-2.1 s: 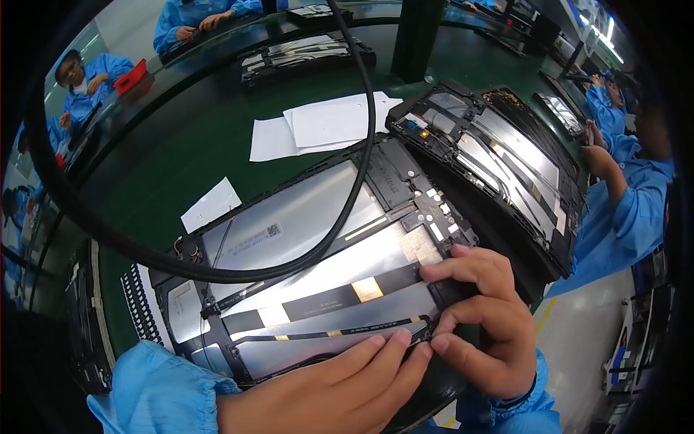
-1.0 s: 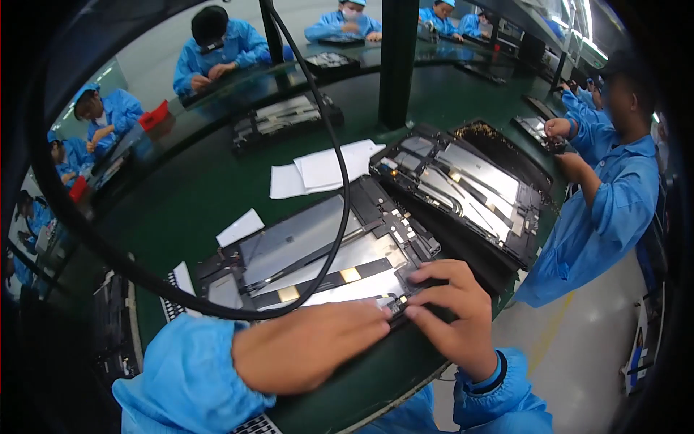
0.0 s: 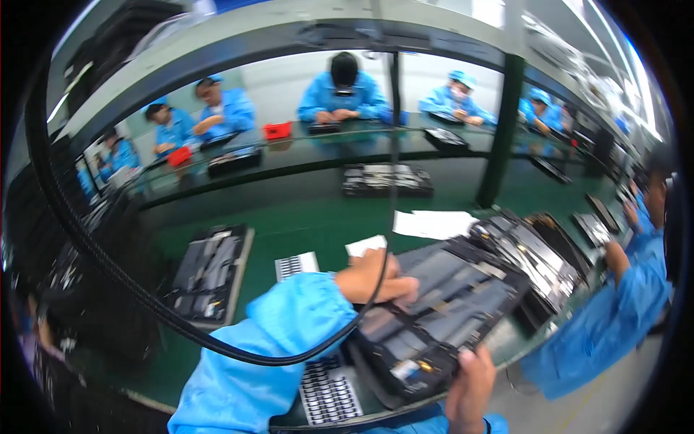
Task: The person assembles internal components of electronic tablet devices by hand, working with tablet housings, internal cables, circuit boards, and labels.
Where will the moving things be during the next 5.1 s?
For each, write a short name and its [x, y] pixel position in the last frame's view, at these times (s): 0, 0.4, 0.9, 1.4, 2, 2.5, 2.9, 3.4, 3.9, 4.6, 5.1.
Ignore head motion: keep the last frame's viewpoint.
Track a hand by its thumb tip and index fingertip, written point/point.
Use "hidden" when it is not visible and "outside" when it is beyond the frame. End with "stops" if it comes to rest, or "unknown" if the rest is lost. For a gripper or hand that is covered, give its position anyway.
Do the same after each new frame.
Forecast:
open tablet housing: [439, 315] [421, 280] [207, 261] [222, 266] [212, 267] stops
open tablet housing: [387, 179] [387, 179] [387, 179] [387, 179] [387, 179] [342, 200] [361, 163] [433, 293] [409, 297] [409, 297] [414, 289]
left hand: [412, 287]/[390, 289] [377, 258]/[367, 245] [185, 253]/[188, 259] [195, 266]/[195, 276] [206, 220]/[208, 206] [309, 203]/[290, 198] [314, 170]/[287, 164] [395, 360]/[352, 314] [323, 397]/[331, 365] [316, 388]/[331, 359] [388, 373]/[405, 365]
right hand: [459, 358]/[466, 325] [454, 348]/[464, 288] [241, 251]/[241, 253] [236, 273]/[253, 251] [307, 262]/[312, 241] [373, 196]/[388, 197] [412, 157]/[420, 165] [497, 288]/[503, 269] [352, 396]/[349, 386] [373, 397]/[374, 392] [445, 350]/[448, 344]

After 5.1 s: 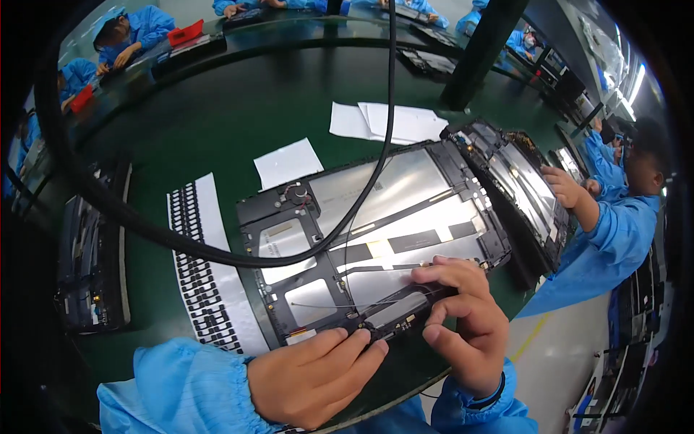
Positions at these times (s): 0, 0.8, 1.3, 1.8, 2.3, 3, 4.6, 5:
open tablet housing: [371, 241] [372, 242] [370, 240] [367, 245] [377, 244] [377, 244] [401, 231] [400, 231]
left hand: [344, 372]/[368, 359] [369, 366]/[383, 350] [376, 372]/[387, 345] [369, 369]/[375, 354] [258, 403]/[267, 367] [252, 400]/[260, 366] [450, 333]/[463, 301] unknown
right hand: [425, 334]/[430, 327] [435, 335]/[441, 325] [422, 336]/[426, 321] [417, 342]/[419, 325] [304, 401]/[298, 387] [404, 382]/[414, 382] [483, 299]/[489, 283] [474, 295]/[481, 280]

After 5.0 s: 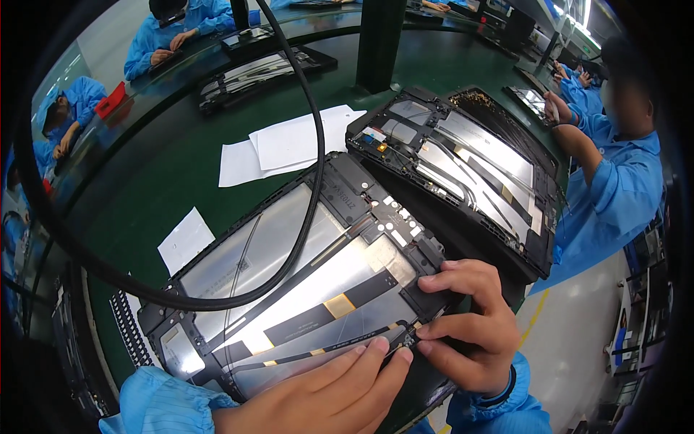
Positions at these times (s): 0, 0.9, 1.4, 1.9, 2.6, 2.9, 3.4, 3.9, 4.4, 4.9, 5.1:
open tablet housing: [304, 293] [295, 282] [116, 374] [76, 338] [88, 337] [81, 348] [69, 359] stops
open tablet housing: [266, 75] [266, 75] [266, 75] [266, 75] [266, 75] [266, 75] [266, 75] [164, 129] [144, 107] [251, 271] [284, 311]
right hand: [424, 345]/[425, 332] [302, 412]/[372, 356] [164, 397]/[153, 330] [67, 329]/[71, 312] [77, 340]/[101, 290] [79, 361]/[92, 315] [260, 100]/[267, 89] [210, 102]/[234, 103] [202, 37]/[224, 56] [449, 179]/[419, 166] [430, 237]/[423, 201]

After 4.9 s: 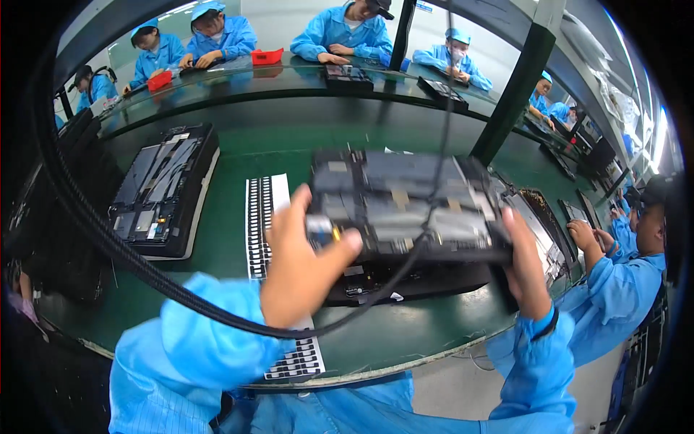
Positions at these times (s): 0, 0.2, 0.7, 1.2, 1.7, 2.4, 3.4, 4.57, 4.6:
open tablet housing: [407, 206] [403, 241] [396, 247] [396, 247] [396, 242] [393, 243] [389, 242] [398, 246] [398, 246]
left hand: [352, 242]/[305, 196] [357, 303]/[316, 247] [277, 343]/[293, 314] [282, 349]/[301, 323] [343, 334]/[365, 318] [346, 330]/[368, 323] [368, 325]/[385, 316] [291, 353]/[314, 336] [297, 358]/[322, 342]
right hand: [507, 210]/[492, 208] [486, 246]/[485, 232] [336, 356]/[334, 351] [312, 362]/[316, 358] [418, 308]/[421, 302] unknown

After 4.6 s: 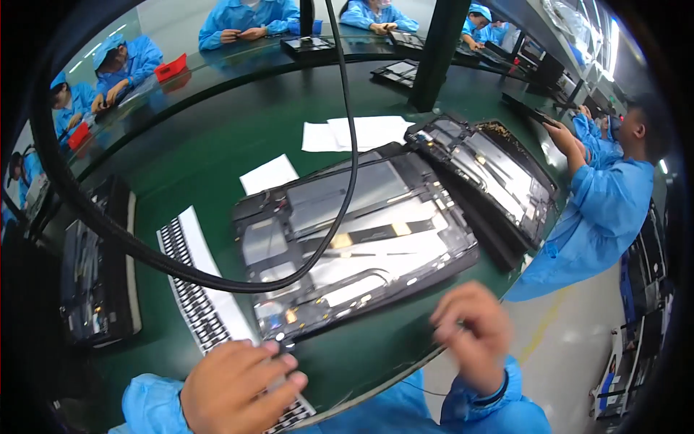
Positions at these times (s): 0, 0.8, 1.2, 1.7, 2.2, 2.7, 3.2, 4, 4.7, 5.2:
open tablet housing: [354, 241] [368, 227] [370, 224] [374, 221] [376, 219] [362, 228] [362, 235] [107, 228] [92, 254] [74, 274]
left hand: [280, 398]/[296, 381] [387, 335]/[404, 306] [434, 322]/[438, 287] [433, 318]/[436, 287] [411, 315]/[424, 294] [316, 204]/[310, 177] [335, 193]/[303, 189] [72, 245]/[70, 243] [74, 270]/[74, 271] [187, 332]/[176, 311]
right hand: [438, 332]/[442, 332] [454, 281]/[457, 273] [457, 280]/[461, 268] [450, 288]/[453, 273] [449, 277]/[451, 267] [414, 344]/[417, 314] [427, 298]/[415, 271] [116, 204]/[126, 201] [90, 225]/[131, 195] [291, 321]/[298, 320]

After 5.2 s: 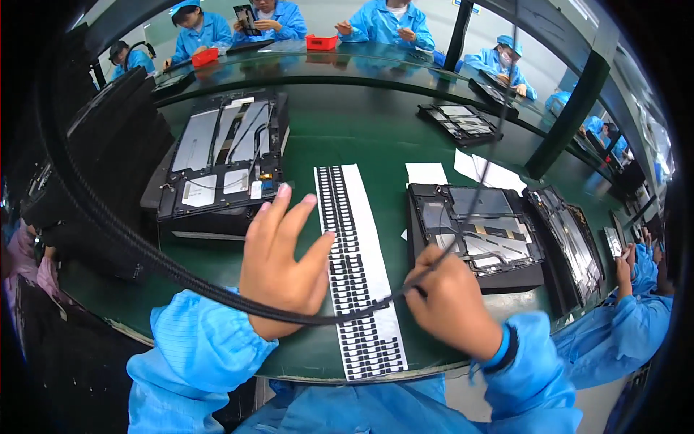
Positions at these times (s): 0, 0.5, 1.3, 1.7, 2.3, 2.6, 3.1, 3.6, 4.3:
open tablet housing: [226, 152] [226, 152] [195, 164] [210, 160] [210, 158] [213, 157] [204, 157] [213, 158] [202, 154]
left hand: [315, 264]/[324, 239] [348, 295]/[356, 262] [154, 185]/[150, 165] [163, 160]/[149, 160] [165, 177]/[159, 162] [162, 173]/[158, 160] [170, 231]/[148, 175] [173, 190]/[163, 171] [231, 237]/[231, 183]
right hand: [412, 289]/[418, 290] [387, 315]/[393, 313] [336, 304]/[342, 265] [205, 194]/[253, 160] [209, 184]/[259, 157] [197, 192]/[246, 153] [204, 233]/[239, 157] [215, 194]/[265, 153] [346, 180]/[331, 167]

